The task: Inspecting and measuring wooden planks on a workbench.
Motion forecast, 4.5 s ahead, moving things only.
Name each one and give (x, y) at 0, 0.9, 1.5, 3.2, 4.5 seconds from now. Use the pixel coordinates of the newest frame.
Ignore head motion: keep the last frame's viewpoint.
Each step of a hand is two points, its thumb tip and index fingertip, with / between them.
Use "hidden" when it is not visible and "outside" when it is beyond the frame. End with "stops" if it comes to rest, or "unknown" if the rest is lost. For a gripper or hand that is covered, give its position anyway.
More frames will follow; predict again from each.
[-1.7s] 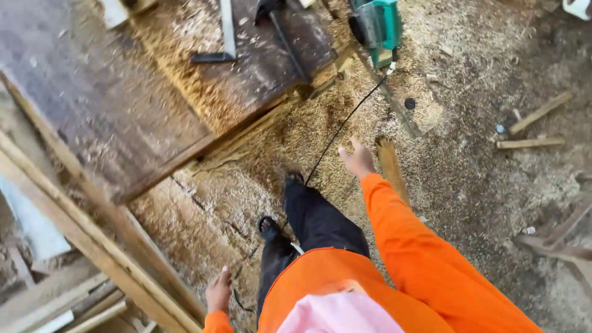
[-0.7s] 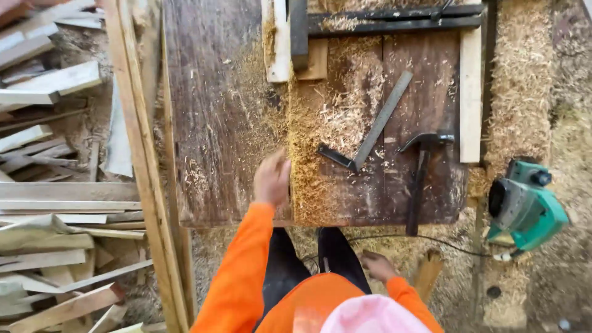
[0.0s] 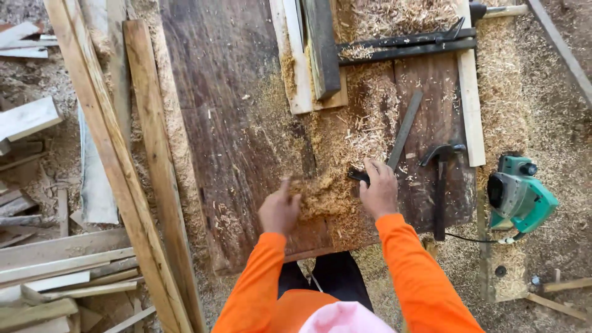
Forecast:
metal try square with black handle: (400, 143) (384, 114) stops
black triangular-handled locking screw: (453, 31) (431, 35) (440, 20) (424, 28) (431, 49)
left hand: (297, 194)/(289, 177) (242, 112)/(215, 104) (245, 105)/(216, 97) (245, 116)/(219, 111) (254, 87)/(233, 90)
right hand: (362, 180)/(367, 161) (428, 26)/(446, 33) (428, 15)/(441, 24) (413, 23)/(430, 17) (424, 42)/(435, 59)

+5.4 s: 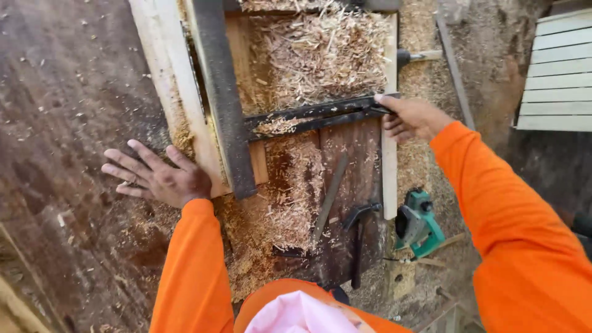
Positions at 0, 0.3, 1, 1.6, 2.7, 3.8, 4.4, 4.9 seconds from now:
black triangular-handled locking screw: (377, 105) (387, 104) (392, 95) (397, 86) stops
left hand: (171, 141)/(133, 137) (175, 143)/(138, 138) (159, 142)/(120, 136) (157, 132)/(117, 124) (156, 125)/(115, 116) (171, 126)/(131, 117) (161, 112)/(119, 103) (158, 112)/(111, 105)
right hand: (379, 105)/(389, 123) (389, 106)/(409, 116) outside outside outside outside outside outside

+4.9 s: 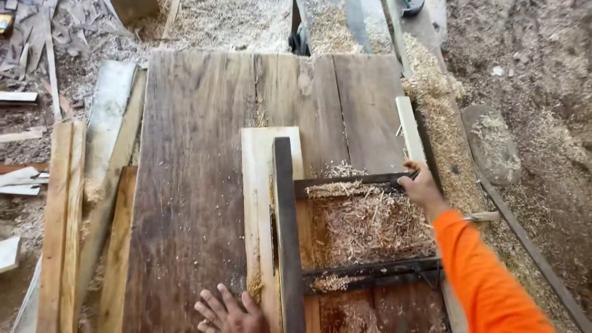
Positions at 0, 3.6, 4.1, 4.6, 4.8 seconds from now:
black loop-handled locking screw: (405, 178) (421, 182) (403, 188) (408, 191) (416, 188)
right hand: (400, 172)/(409, 162) (400, 176)/(411, 172) (397, 187)/(407, 185) (404, 188)/(407, 186) (408, 180)/(426, 186)

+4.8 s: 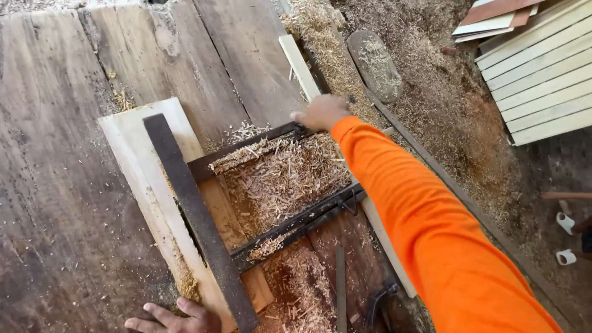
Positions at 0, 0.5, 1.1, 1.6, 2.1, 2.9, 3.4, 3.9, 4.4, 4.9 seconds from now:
black triangular-handled locking screw: (348, 203) (348, 203) (348, 203) (338, 202) (341, 204) (320, 228) (320, 228) (344, 210) (349, 208) (353, 213)
black loop-handled locking screw: (303, 126) (293, 128) (293, 137) (275, 156) (275, 156) (275, 156) (275, 156) (275, 156) hidden hidden
right hand: (300, 117)/(319, 116) (290, 122)/(311, 124) (294, 139)/(296, 128) (345, 208)/(349, 197) (343, 203)/(356, 208) (209, 267)/(213, 222) (210, 277)/(209, 230) (355, 196)/(358, 221) (353, 202)/(359, 210) (252, 306)/(255, 231)

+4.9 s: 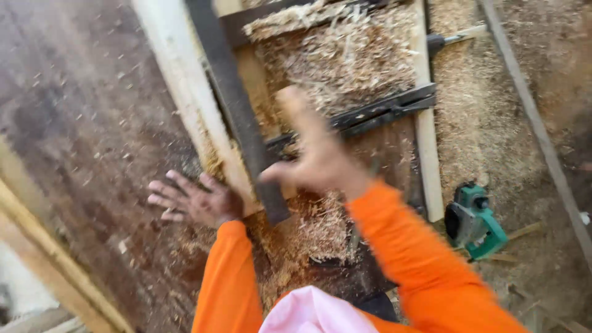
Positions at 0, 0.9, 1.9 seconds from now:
dark saw fence with two slotted arms: (236, 97) (272, 73) (263, 111)
right hand: (269, 174)/(289, 90) (270, 131)/(289, 73) (262, 140)/(279, 83)

